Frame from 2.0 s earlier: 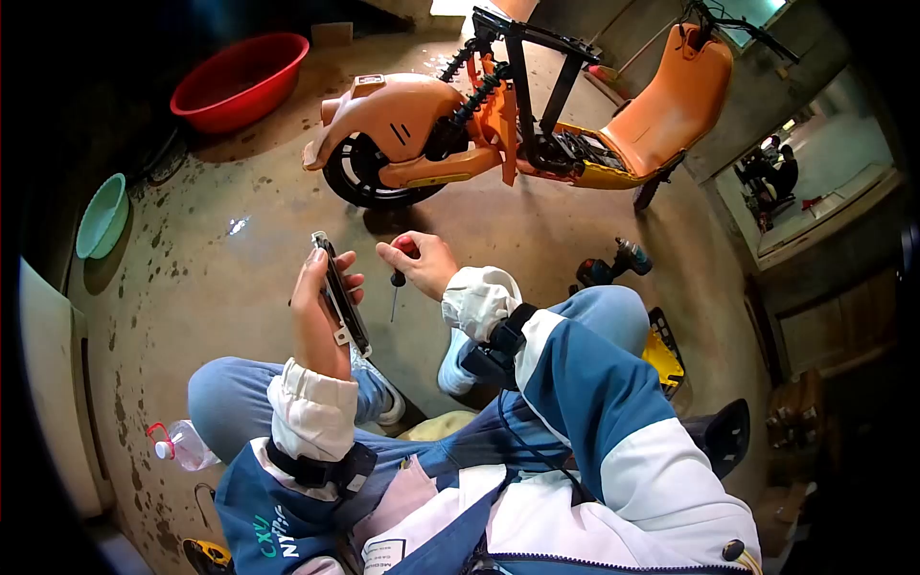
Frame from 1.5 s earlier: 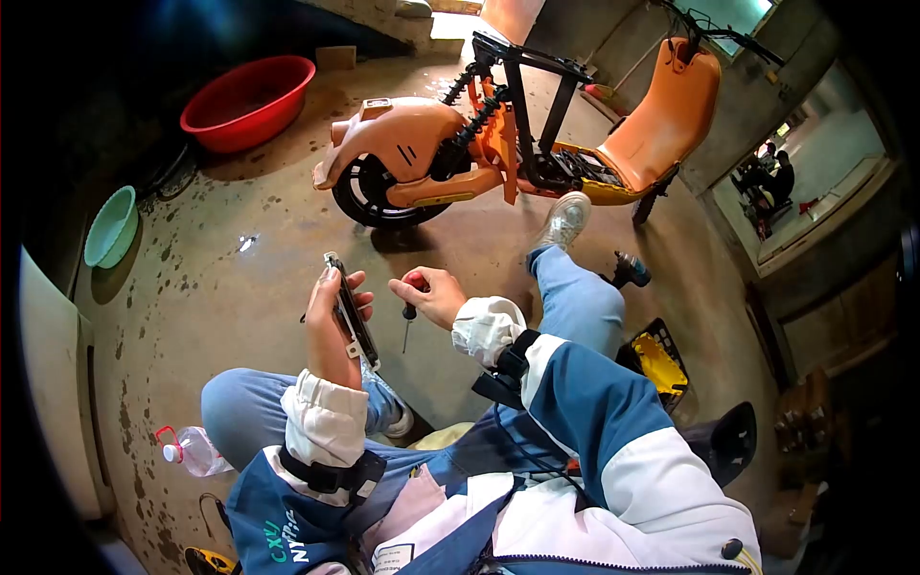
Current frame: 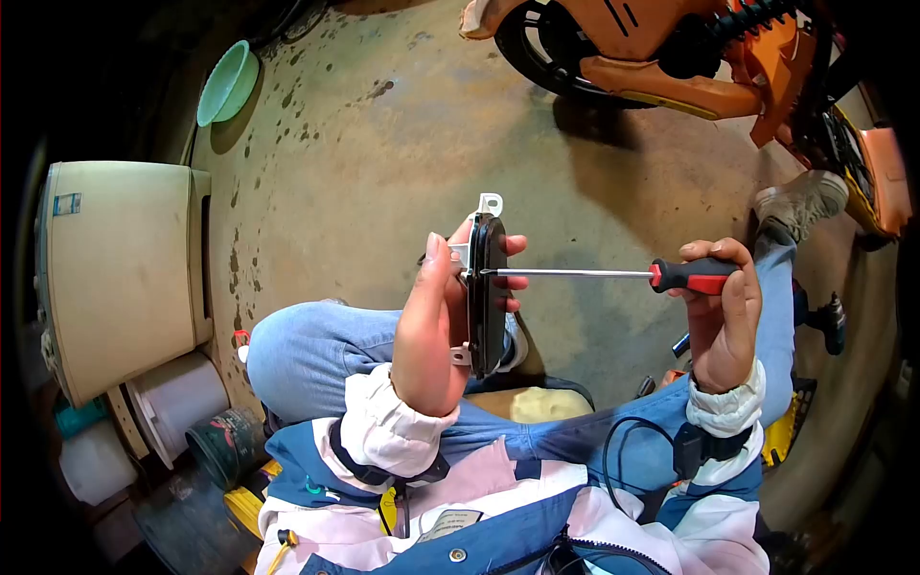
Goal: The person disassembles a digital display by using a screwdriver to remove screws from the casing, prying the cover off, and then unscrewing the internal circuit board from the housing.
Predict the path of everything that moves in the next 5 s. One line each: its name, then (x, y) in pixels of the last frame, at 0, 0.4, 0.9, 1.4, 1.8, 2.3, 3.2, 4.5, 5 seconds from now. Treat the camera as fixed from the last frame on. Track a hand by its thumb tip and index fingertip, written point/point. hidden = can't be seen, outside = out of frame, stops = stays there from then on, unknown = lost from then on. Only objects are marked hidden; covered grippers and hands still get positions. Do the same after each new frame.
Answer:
black digital display with white housing: (484, 287) (476, 288) (463, 280) (466, 279) (464, 281) stops
red and black screwdriver: (661, 275) (648, 274) (647, 278) (637, 286) (634, 278) (639, 276) (634, 280) stops
left hand: (419, 231)/(499, 222) (410, 234)/(489, 225) (414, 242)/(459, 207) (417, 242)/(456, 207) (420, 236)/(465, 213) (425, 233)/(468, 212) (425, 233)/(469, 218) stops
right hand: (743, 272)/(715, 242) (730, 270)/(700, 238) (729, 263)/(681, 252) (712, 256)/(671, 262) (694, 275)/(683, 244) (700, 287)/(685, 239) (709, 277)/(687, 235) (697, 288)/(685, 234) (701, 279)/(682, 235)

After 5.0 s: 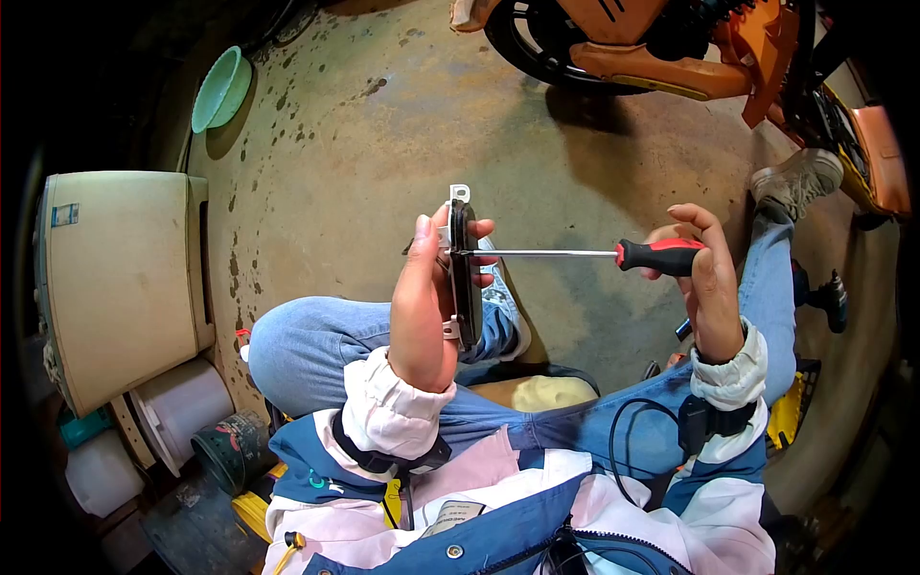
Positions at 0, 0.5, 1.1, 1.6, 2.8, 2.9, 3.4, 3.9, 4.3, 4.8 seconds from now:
black digital display with white housing: (461, 269) (461, 270) (462, 271) (461, 271) (463, 271) (463, 271) (463, 272) (463, 272) (464, 270) (435, 262)
red and black screwdriver: (625, 254) (625, 258) (629, 258) (628, 255) (630, 258) (630, 255) (629, 254) (629, 252) (631, 259) (647, 235)
small dark screw: hidden hidden hidden hidden hidden hidden (468, 253) (469, 251) (472, 251) (506, 212)
left hand: (415, 219)/(465, 205) (413, 218)/(467, 208) (416, 219)/(467, 208) (418, 216)/(461, 200) (416, 218)/(470, 207) (416, 219)/(470, 208) (420, 218)/(468, 207) (421, 217)/(468, 208) (421, 216)/(466, 202) (377, 222)/(438, 206)
right hand: (697, 249)/(676, 209) (687, 254)/(671, 223) (695, 260)/(677, 210) (702, 259)/(682, 208) (703, 243)/(674, 221) (718, 256)/(679, 214) (700, 259)/(679, 210) (692, 256)/(682, 208) (697, 279)/(689, 237) (705, 258)/(698, 221)

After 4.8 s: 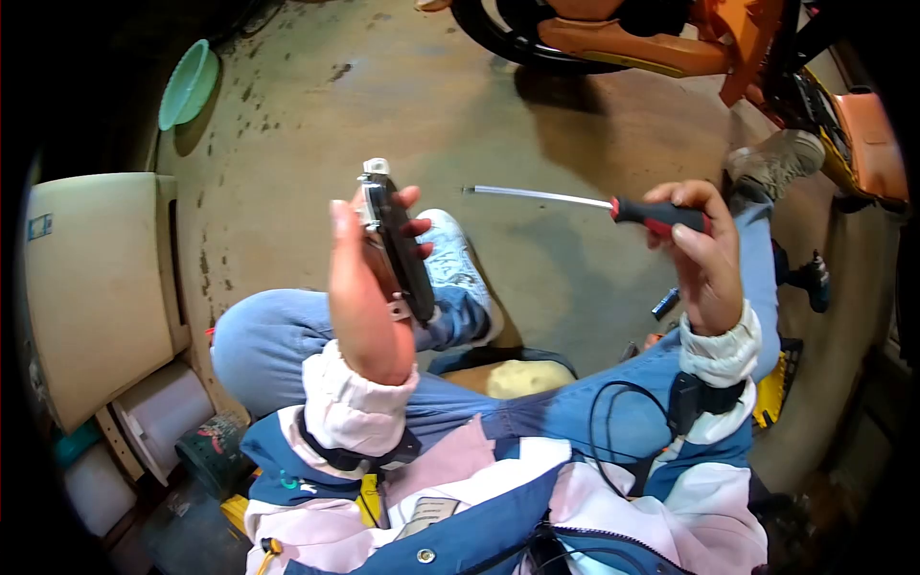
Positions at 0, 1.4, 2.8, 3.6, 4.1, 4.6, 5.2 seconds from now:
black digital display with white housing: (394, 244) (422, 255) (425, 252) (421, 249) (413, 248) (402, 252) (406, 253)
red and black screwdriver: (621, 208) (592, 205) (610, 183) (593, 228) (587, 238) (572, 244) (576, 238)
small dark screw: (469, 188) (541, 198) hidden hidden hidden (526, 187) (526, 187)
small dark screw: hidden hidden hidden (421, 289) (412, 290) (399, 288) (402, 289)
left hand: (331, 204)/(396, 185) (367, 202)/(421, 186) (361, 203)/(434, 191) (374, 196)/(422, 196) (367, 199)/(422, 195) (356, 201)/(402, 193) (361, 201)/(408, 196)
right hand: (684, 232)/(675, 193) (612, 200)/(611, 189) (681, 168)/(659, 159) (669, 186)/(641, 178) (670, 183)/(628, 198) (639, 204)/(618, 201) (659, 209)/(624, 179)

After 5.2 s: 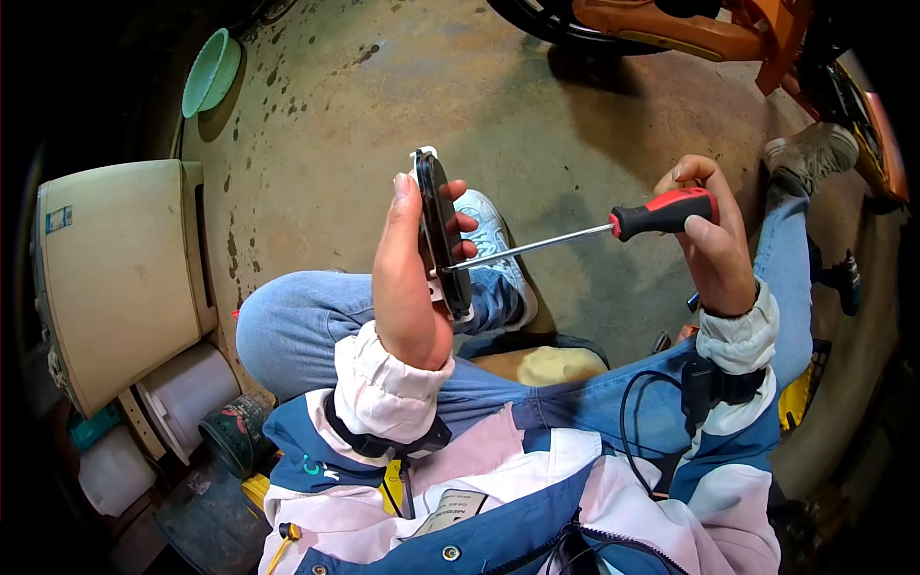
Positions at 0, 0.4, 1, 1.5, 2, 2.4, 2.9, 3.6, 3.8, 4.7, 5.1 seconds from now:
right hand: (707, 196)/(668, 162) (692, 224)/(678, 172) (695, 206)/(670, 166) (701, 194)/(668, 171) (684, 207)/(666, 183) (689, 218)/(669, 181) (692, 216)/(671, 179) (712, 226)/(676, 167) (702, 203)/(670, 180) (712, 205)/(676, 180) (693, 215)/(673, 178)

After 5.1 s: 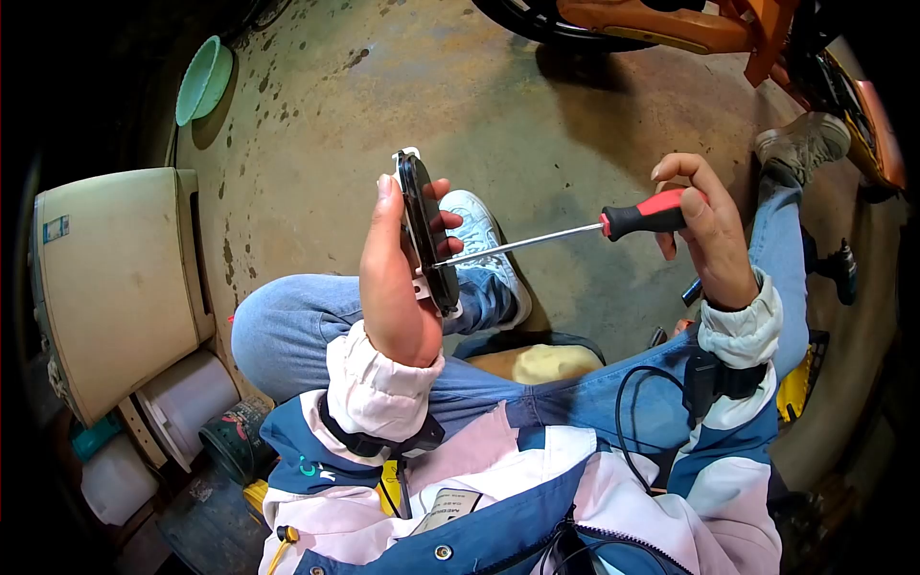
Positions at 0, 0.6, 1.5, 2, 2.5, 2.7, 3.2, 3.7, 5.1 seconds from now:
black digital display with white housing: (425, 233) (427, 234) (493, 249) (511, 259) (514, 266) (513, 268) (487, 250) (485, 248) (490, 240)
red and black screwdriver: (609, 223) (618, 216) (607, 284) (590, 304) (585, 309) (592, 305) (616, 184) (600, 168) (576, 518)
small dark screw: (423, 269) hidden hidden hidden (532, 289) (537, 284) hidden hidden hidden
left hand: (378, 182)/(424, 172) (379, 181)/(423, 170) (500, 215)/(493, 188) (527, 237)/(502, 195) (530, 236)/(503, 202) (528, 235)/(506, 205) (487, 207)/(488, 190) (487, 212)/(486, 189) (498, 214)/(478, 185)
right hand: (678, 207)/(659, 170) (690, 206)/(666, 174) (560, 289)/(591, 270) (542, 296)/(568, 284) (546, 297)/(565, 286) (551, 295)/(571, 285) (595, 181)/(602, 177) (582, 167)/(590, 163) outside

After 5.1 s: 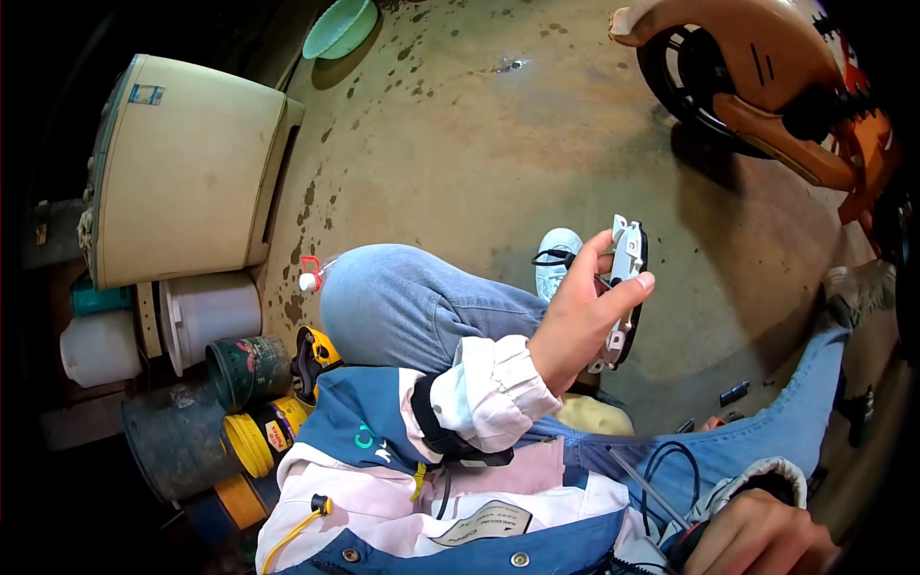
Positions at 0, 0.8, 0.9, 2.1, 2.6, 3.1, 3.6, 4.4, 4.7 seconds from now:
red and black screwdriver: (684, 529) (693, 515) (705, 503) (668, 533) (672, 537) (675, 532) (674, 527) stops
left hand: (648, 274)/(624, 239) (648, 275)/(621, 238) (649, 274)/(621, 237) (641, 269)/(637, 251) (646, 274)/(634, 246) (647, 273)/(637, 249) (646, 275)/(636, 247) (647, 274)/(641, 252) (644, 273)/(641, 253)

